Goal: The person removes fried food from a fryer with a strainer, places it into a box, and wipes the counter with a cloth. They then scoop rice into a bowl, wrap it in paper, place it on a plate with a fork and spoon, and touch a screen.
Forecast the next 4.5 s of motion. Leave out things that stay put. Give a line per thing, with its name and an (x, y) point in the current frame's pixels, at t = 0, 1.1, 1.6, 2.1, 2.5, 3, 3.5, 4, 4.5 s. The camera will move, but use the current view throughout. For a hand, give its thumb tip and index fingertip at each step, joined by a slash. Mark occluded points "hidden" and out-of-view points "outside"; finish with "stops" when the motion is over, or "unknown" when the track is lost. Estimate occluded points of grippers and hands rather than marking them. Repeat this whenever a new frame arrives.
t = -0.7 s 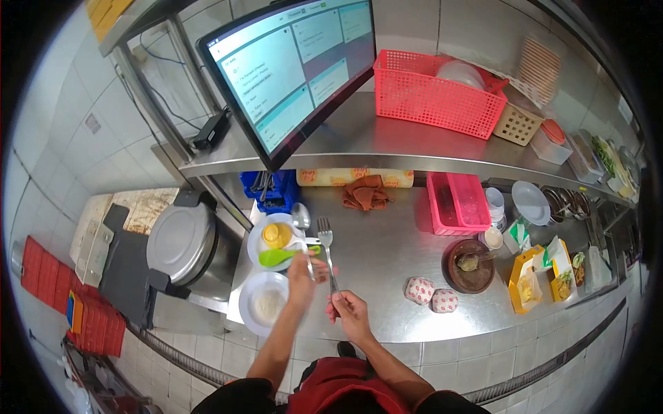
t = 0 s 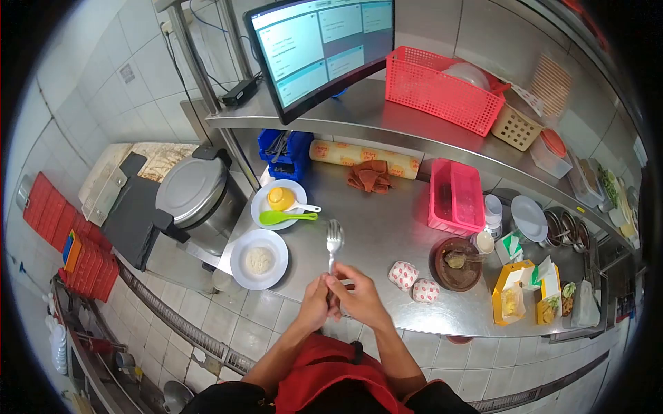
white plate with rice: (259, 260) (259, 266) (257, 275) (261, 271) (262, 275) (262, 278) (262, 280) (276, 274) (369, 313)
metal fork: (331, 257) (281, 264) (278, 273) (284, 268) (284, 271) (285, 274) (285, 276) (301, 278) (385, 336)
metal spoon: (331, 261) (276, 265) (273, 274) (279, 270) (279, 273) (280, 276) (280, 278) (295, 280) (379, 335)
left hand: (324, 273)/(341, 279) (242, 285)/(236, 276) (238, 297)/(231, 288) (242, 296)/(236, 287) (244, 300)/(235, 291) (245, 304)/(237, 295) (245, 306)/(238, 297) (248, 291)/(245, 281) (330, 303)/(338, 289)
right hand: (333, 280)/(335, 272) (274, 176)/(282, 166) (352, 37)/(353, 36) (360, 63)/(352, 61) (348, 48)/(343, 47) (337, 54)/(329, 55) (299, 46)/(296, 45) (334, 175)/(324, 174) (406, 343)/(399, 337)

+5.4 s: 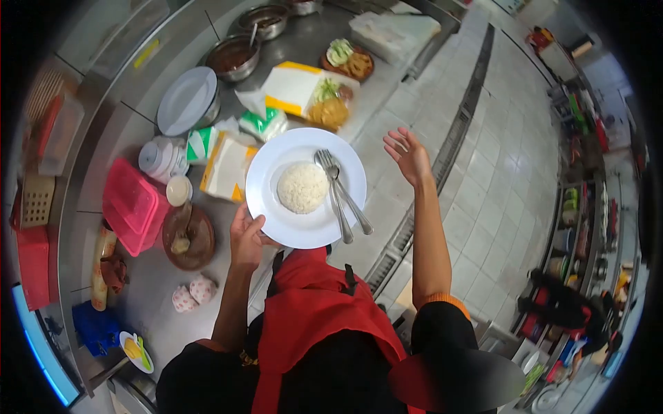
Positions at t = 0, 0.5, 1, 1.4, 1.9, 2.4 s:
white plate with rice: (306, 187) (285, 115) (342, 129) (506, 247) (565, 252) (590, 231)
metal fork: (344, 193) (318, 105) (350, 95) (502, 232) (561, 265) (589, 245)
metal spoon: (337, 199) (314, 112) (353, 99) (503, 232) (561, 261) (588, 242)
brown dish with fried food and cucumber: (348, 62) (344, 54) (330, 47) (361, 125) (527, 294) (582, 275)
left hand: (260, 217)/(257, 198) (265, 146)/(250, 143) (373, 170)/(351, 179) (519, 241)/(511, 256) (570, 230)/(567, 234) (592, 215)/(590, 213)
right hand: (409, 132)/(397, 129) (371, 70)/(364, 71) (358, 61)/(354, 48) (388, 101)/(369, 107) (531, 282)/(524, 292) (577, 287)/(576, 289)

